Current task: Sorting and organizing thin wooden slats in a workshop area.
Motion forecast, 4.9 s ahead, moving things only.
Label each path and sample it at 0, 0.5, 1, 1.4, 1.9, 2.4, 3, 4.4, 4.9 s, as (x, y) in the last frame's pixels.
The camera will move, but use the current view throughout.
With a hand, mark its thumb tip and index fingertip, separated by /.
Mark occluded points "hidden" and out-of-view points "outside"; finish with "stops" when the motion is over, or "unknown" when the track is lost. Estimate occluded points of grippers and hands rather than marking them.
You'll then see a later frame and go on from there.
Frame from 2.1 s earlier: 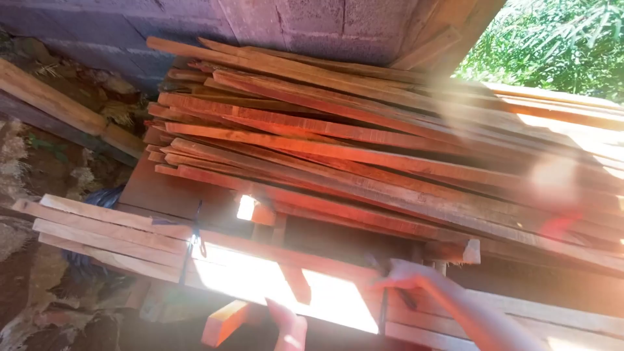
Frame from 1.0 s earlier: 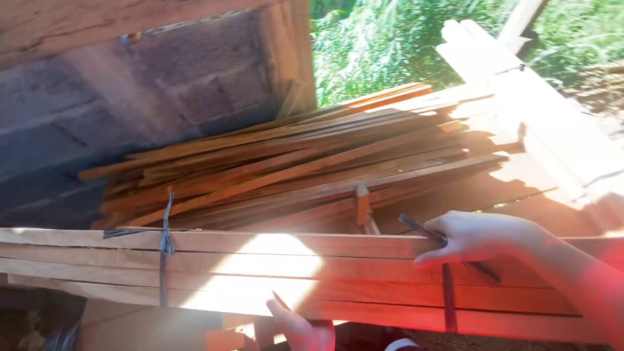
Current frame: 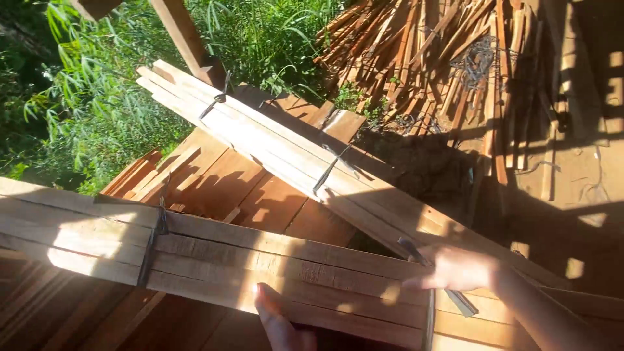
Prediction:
tied bundle of wooden slats: (405, 302) (389, 231) (374, 203) (373, 199) (367, 197) (370, 199) (372, 195) (350, 170) (362, 172)
left hand: (258, 288)/(279, 267) (290, 181)/(297, 188) (294, 155)/(293, 169) (295, 155)/(294, 170) (309, 163)/(304, 169) (314, 167)/(307, 169) (310, 186)/(301, 185) (350, 222)/(356, 223) (409, 268)/(423, 271)
right hand: (410, 290)/(417, 264) (392, 221)/(399, 216) (382, 194)/(404, 209) (378, 188)/(402, 192) (374, 184)/(398, 194) (377, 189)/(392, 202) (377, 188)/(400, 196) (406, 200)/(412, 199) (485, 252)/(484, 246)

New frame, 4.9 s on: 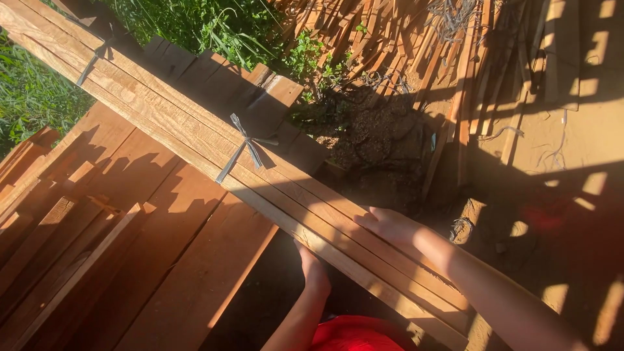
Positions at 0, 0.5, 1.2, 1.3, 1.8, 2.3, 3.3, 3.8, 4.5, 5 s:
tied bundle of wooden slats: (234, 149) (234, 151) (230, 146) (235, 151) (238, 152) (238, 158) (249, 156) (245, 167) outside outside
left hand: (295, 241)/(315, 238) (322, 255)/(326, 246) (331, 247)/(338, 248) (338, 245)/(345, 247) (351, 251)/(330, 251) (357, 258)/(337, 251) (348, 271)/(358, 257) (297, 299)/(276, 282) outside outside
right hand: (355, 216)/(365, 207) (360, 216)/(375, 218) (370, 218)/(378, 211) (370, 216)/(381, 201) (372, 223)/(372, 214) (378, 227)/(376, 219) (402, 226)/(391, 222) (391, 238)/(390, 209) outside outside

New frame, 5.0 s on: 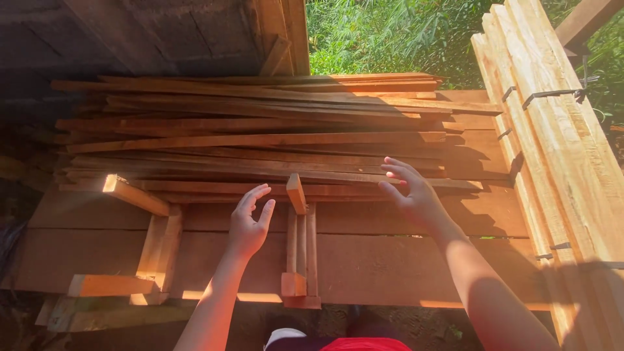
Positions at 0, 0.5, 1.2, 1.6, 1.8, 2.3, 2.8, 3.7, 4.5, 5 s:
long thin wooden slat: (268, 187) (268, 187) (268, 187) (268, 187) (268, 187) (274, 194) (268, 187) (252, 207) (259, 233) (257, 240)
left hand: (270, 198)/(268, 185) (201, 161)/(205, 150) (194, 165)/(199, 155) (215, 170)/(218, 161) (235, 179)/(235, 170) (238, 204)/(241, 181) (230, 191)/(232, 178) (200, 208)/(197, 191) (214, 230)/(221, 224) (228, 249)/(228, 230)
right hand: (385, 180)/(386, 162) (285, 166)/(295, 149) (264, 165)/(274, 149) (265, 171)/(276, 160) (273, 188)/(287, 180) (285, 206)/(288, 184) (283, 187)/(286, 181) (274, 212)/(290, 198) (279, 236)/(277, 222) (262, 247)/(272, 231)

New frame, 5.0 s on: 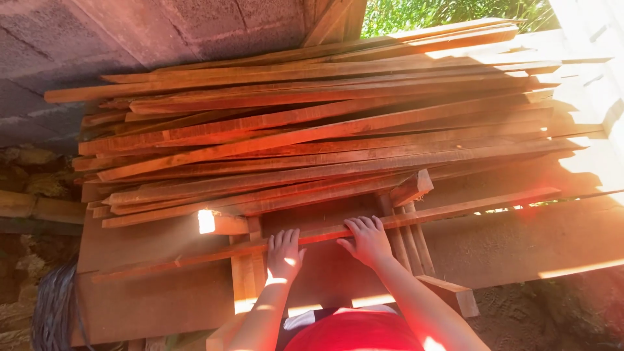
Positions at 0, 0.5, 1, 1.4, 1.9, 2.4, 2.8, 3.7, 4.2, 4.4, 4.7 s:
long thin wooden slat: (327, 234) (337, 264) (342, 284) (343, 285) stops
long pointed wooden slat: (336, 169) (336, 169) (336, 169) (336, 169) (336, 169) (336, 169) (336, 169) (327, 166) (321, 243) (325, 267) (327, 238)
left hand: (303, 251)/(296, 231) (309, 276)/(302, 259) (314, 296)/(305, 281) (316, 298)/(307, 282) (321, 301)/(313, 286) (317, 294)/(310, 281) (317, 273)/(308, 276) (286, 183)/(283, 167) (261, 256)/(251, 238) (285, 281)/(277, 261) (296, 250)/(283, 231)
right hand: (344, 242)/(349, 223) (351, 271)/(358, 255) (360, 295)/(362, 278) (360, 295)/(363, 278) (361, 292)/(366, 284) (361, 290)/(363, 276) (345, 266)/(355, 262) (352, 175)/(361, 159) (356, 245)/(371, 226) (358, 272)/(368, 252) (345, 245)/(352, 230)

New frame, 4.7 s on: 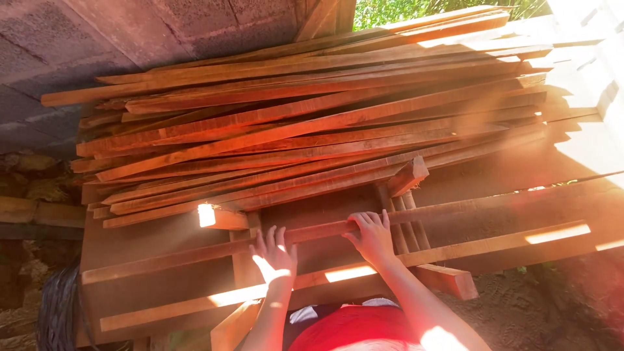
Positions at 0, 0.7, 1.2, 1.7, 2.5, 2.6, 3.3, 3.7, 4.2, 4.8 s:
long pointed wooden slat: (327, 230) (339, 225) (348, 266) (352, 269) (355, 270) (354, 270) (351, 270) stops
left hand: (296, 244)/(281, 226) (315, 243)/(305, 221) (322, 290)/(308, 269) (327, 312)/(324, 295) (331, 306)/(327, 295) (333, 305)/(327, 292) (325, 312)/(307, 280) (322, 301)/(305, 272) (325, 297)/(316, 265) (325, 293)/(322, 263)
right hand: (346, 236)/(352, 221) (344, 232)/(349, 216) (355, 270)/(355, 257) (350, 271)/(358, 257) (353, 269)/(354, 257) (354, 272)/(355, 257) (350, 276)/(358, 260) (346, 272)/(355, 253) (353, 274)/(355, 253) (349, 274)/(360, 258)

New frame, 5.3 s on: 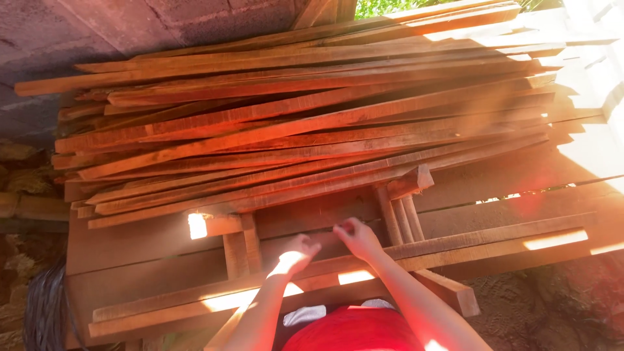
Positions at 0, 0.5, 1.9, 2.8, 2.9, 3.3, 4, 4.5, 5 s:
shorter wooden slat: (361, 179) (358, 181) (351, 217) (352, 246) stops
left hand: (321, 251)/(310, 244) (275, 199)/(277, 204) (284, 225)/(293, 228) (325, 287)/(329, 271) (324, 289)/(329, 272) (329, 286)/(331, 273) (331, 283)/(332, 271) (331, 283)/(332, 271) (314, 231)/(314, 229)
right hand: (334, 234)/(344, 231) (360, 179)/(358, 185) (340, 216)/(341, 220) (339, 253)/(344, 237) (339, 253)/(343, 238) (340, 256)/(349, 241) (341, 253)/(347, 237) (338, 251)/(348, 231) (341, 206)/(346, 203)

